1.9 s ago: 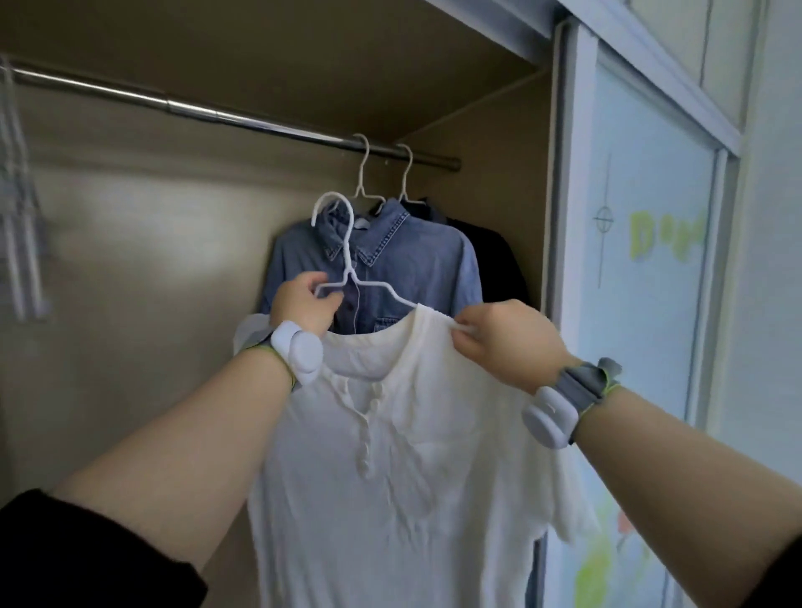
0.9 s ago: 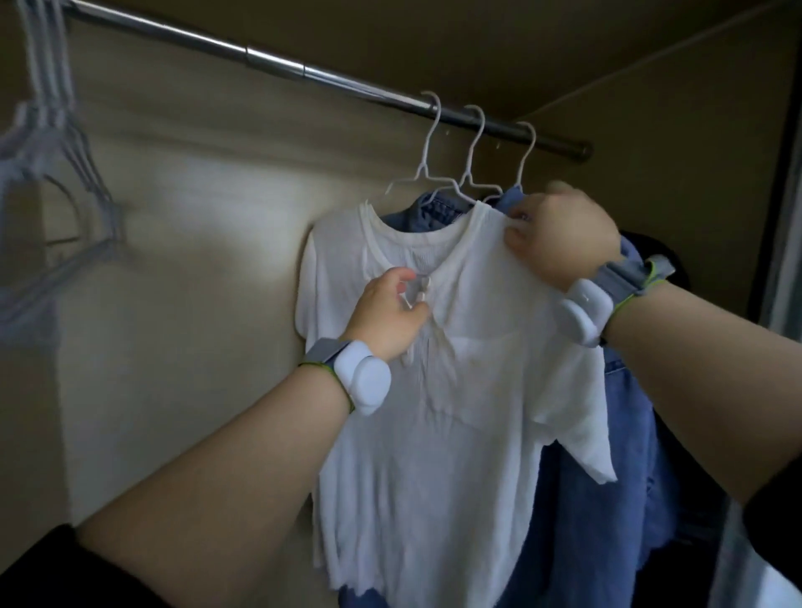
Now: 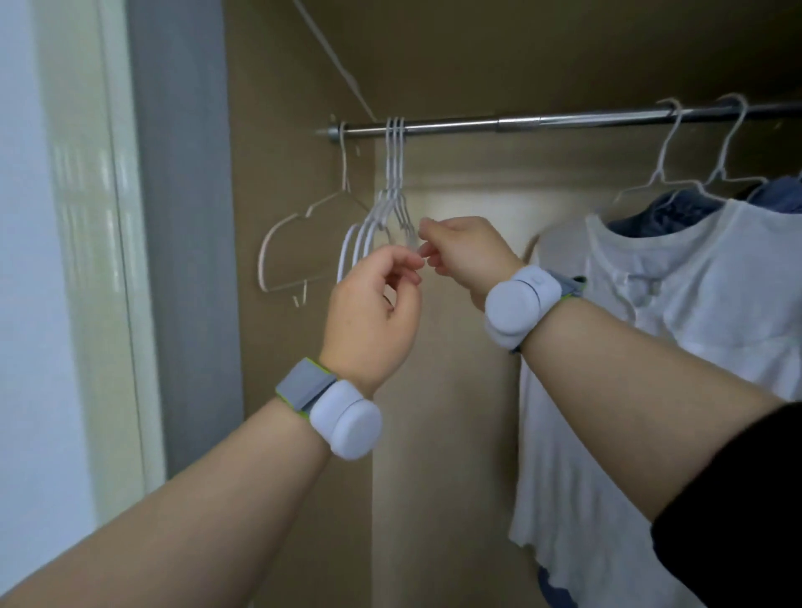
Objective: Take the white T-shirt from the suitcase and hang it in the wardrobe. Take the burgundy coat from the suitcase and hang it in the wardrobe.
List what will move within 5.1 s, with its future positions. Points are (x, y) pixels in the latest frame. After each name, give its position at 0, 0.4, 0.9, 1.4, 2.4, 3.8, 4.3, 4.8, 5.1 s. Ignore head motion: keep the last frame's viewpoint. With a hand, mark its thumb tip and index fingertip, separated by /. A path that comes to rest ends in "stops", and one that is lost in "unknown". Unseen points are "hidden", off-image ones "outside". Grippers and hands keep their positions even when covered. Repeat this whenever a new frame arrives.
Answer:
white clothes hanger: (399, 223) (377, 218) (370, 218) (362, 217) (454, 198) outside outside hidden hidden
left hand: (404, 279)/(429, 261) (338, 278)/(312, 228) (325, 288)/(291, 244) (311, 294)/(284, 249) (414, 260)/(415, 214) outside outside unknown
right hand: (419, 224)/(416, 254) (348, 217)/(356, 244) (322, 248)/(320, 252) (295, 255)/(287, 257) (473, 194)/(464, 224) outside outside unknown

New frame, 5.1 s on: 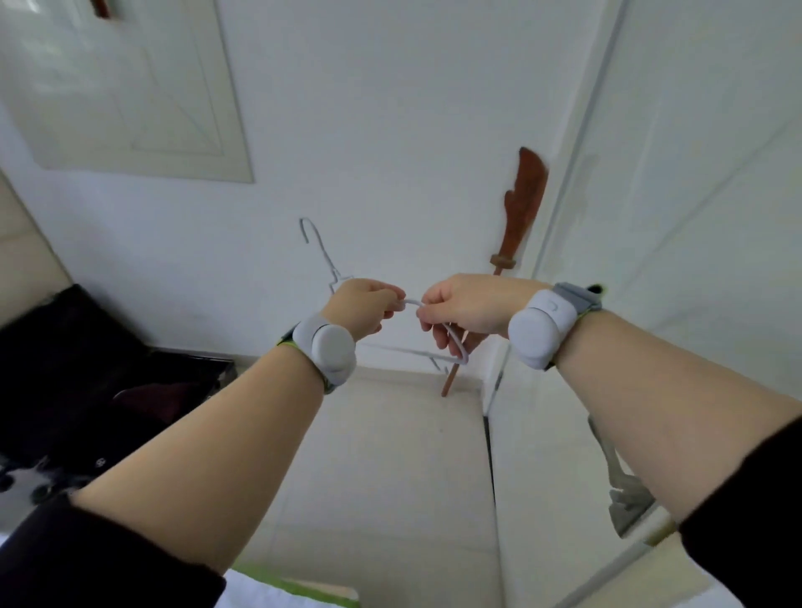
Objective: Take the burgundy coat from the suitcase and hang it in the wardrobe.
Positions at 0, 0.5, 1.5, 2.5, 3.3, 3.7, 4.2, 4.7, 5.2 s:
white clothes hanger: (376, 320) (356, 240) (173, 238) (95, 261) (121, 329) (136, 346) (133, 345) (84, 299) (54, 230)
burgundy zip-up coat: (157, 401) (157, 401) (157, 401) (157, 401) (157, 401) (155, 393) (149, 396) (94, 338) (56, 245)
left hand: (395, 302)/(408, 298) (356, 233)/(370, 230) (166, 220)/(174, 218) (98, 255)/(107, 261) (126, 363)/(127, 367) (147, 380)/(133, 400) (139, 393)/(136, 400) (97, 333)/(93, 331) (44, 247)/(34, 234)
right hand: (417, 310)/(426, 328) (377, 241)/(386, 250) (243, 232)/(249, 233) (70, 256)/(68, 263) (121, 325)/(110, 328) (141, 342)/(134, 346) (140, 342)/(131, 345) (84, 300)/(83, 303) (23, 230)/(22, 229)

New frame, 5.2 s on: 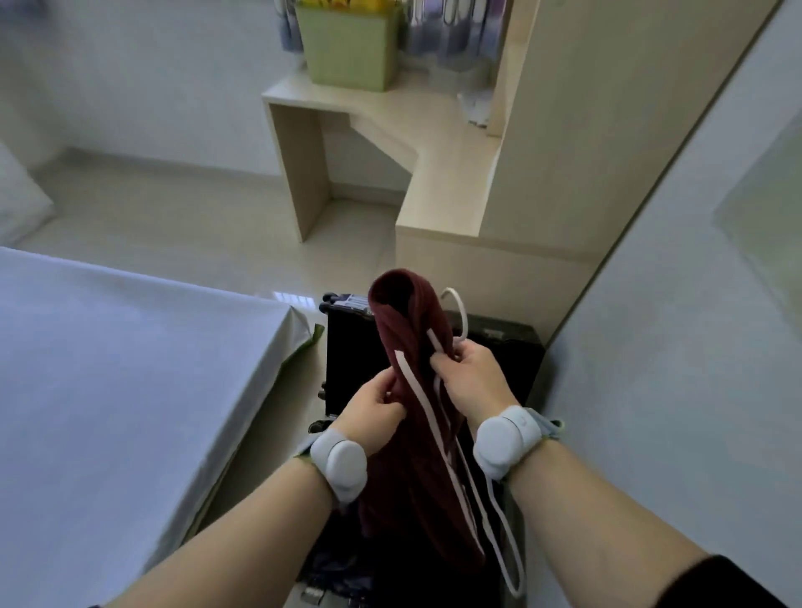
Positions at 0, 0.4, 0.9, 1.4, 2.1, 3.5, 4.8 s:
white clothes hanger: (461, 401) (445, 375) (373, 396) (240, 396) (159, 488) (209, 428) (112, 448)
burgundy zip-up coat: (420, 426) (406, 385) (319, 379) (294, 403) (209, 446) (209, 413) (176, 455)
left hand: (409, 407)/(427, 377) (321, 290)/(332, 303) (38, 242)/(39, 222) outside outside outside outside
right hand: (430, 353)/(423, 356) (384, 303)/(368, 302) (272, 236)/(282, 208) (201, 269)/(156, 298) (69, 386)/(87, 445) (171, 322)/(173, 308) (4, 350)/(63, 394)

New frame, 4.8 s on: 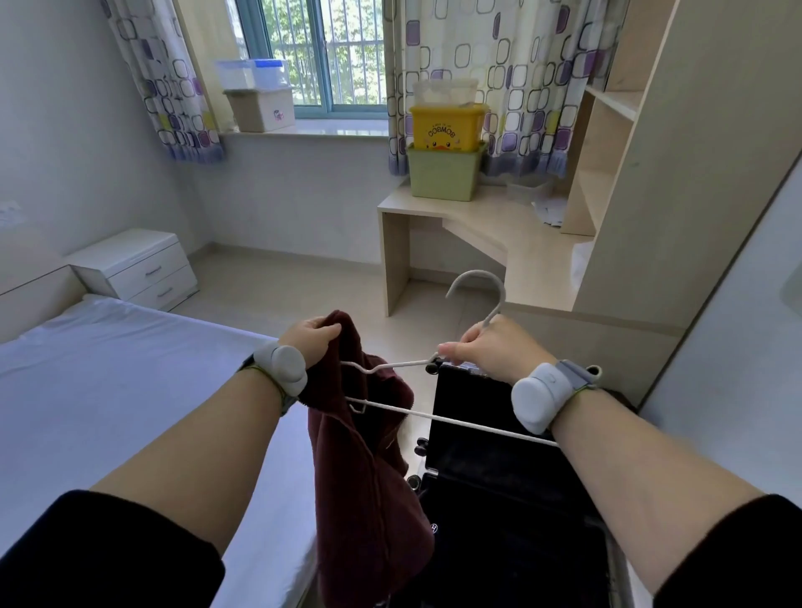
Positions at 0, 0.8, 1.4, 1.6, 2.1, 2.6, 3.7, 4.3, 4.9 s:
white clothes hanger: (482, 389) (483, 407) (443, 390) (444, 389) (452, 374) (438, 371) (271, 332) (163, 412) (195, 419)
burgundy zip-up coat: (361, 464) (357, 467) (366, 465) (374, 452) (374, 423) (382, 461) (293, 550) (269, 565) (281, 516)
left hand: (340, 327)/(340, 325) (343, 330)/(345, 325) (371, 331)/(376, 327) (387, 341)/(398, 337) (415, 312)/(399, 319) (421, 313)/(384, 317) (204, 293)/(180, 324) (39, 384)/(30, 412) (124, 411)/(78, 445)
right hand: (439, 343)/(456, 365) (439, 367)/(459, 386) (411, 351)/(433, 375) (415, 335)/(426, 364) (429, 318)/(433, 342) (417, 305)/(419, 327) (335, 419)/(350, 423) (341, 381)/(330, 397) (376, 297)/(377, 310)

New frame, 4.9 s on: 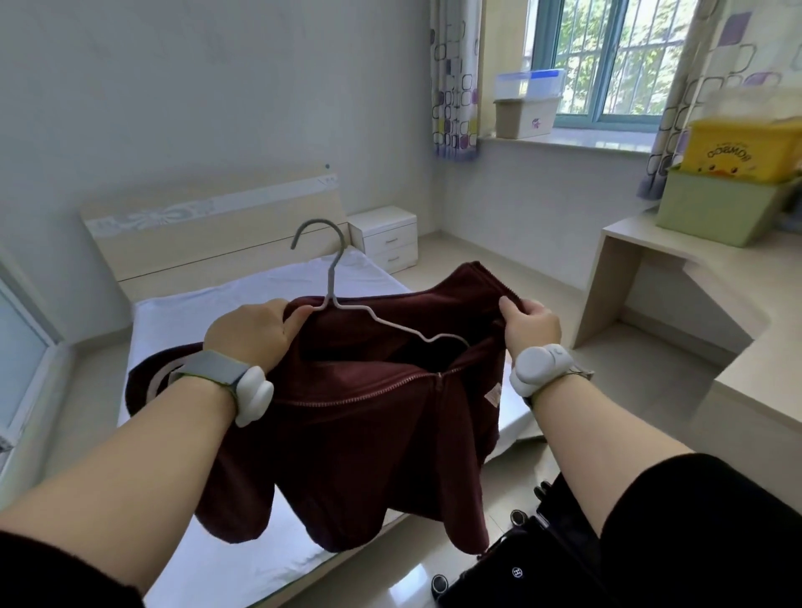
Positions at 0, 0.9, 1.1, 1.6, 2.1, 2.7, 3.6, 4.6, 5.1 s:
white clothes hanger: (338, 326) (163, 332) (20, 340) outside outside outside outside outside outside
burgundy zip-up coat: (357, 414) (185, 451) (53, 474) outside outside outside outside outside outside
left hand: (305, 301)/(285, 312) (121, 317)/(129, 328) outside outside outside outside outside outside outside
right hand: (500, 298)/(495, 308) (233, 306)/(230, 315) (68, 321)/(63, 326) outside outside outside outside outside outside

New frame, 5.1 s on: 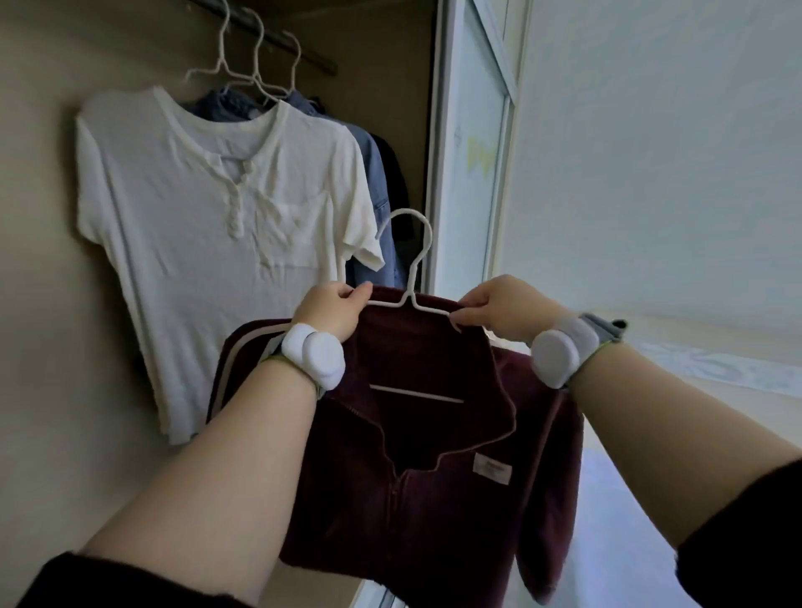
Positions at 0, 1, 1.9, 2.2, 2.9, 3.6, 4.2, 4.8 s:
white clothes hanger: (411, 336) (319, 284) (217, 61) (201, 58) (185, 78) stops
burgundy zip-up coat: (414, 458) (369, 377) (268, 221) (255, 213) (248, 239) (252, 239) (248, 241) (239, 239)
left hand: (368, 280)/(352, 313) (256, 237)/(256, 256) (155, 98)/(108, 62) (145, 110)/(114, 86) (168, 205)/(142, 184) (220, 258)/(210, 255) (217, 253)/(219, 256) (199, 273)/(198, 276)
right hand: (450, 312)/(455, 322) (357, 279)/(349, 249) (253, 45)/(255, 37) (233, 41)/(237, 41) (216, 90)/(219, 62) (239, 248)/(229, 251) (207, 249)/(228, 259) (188, 252)/(190, 254)

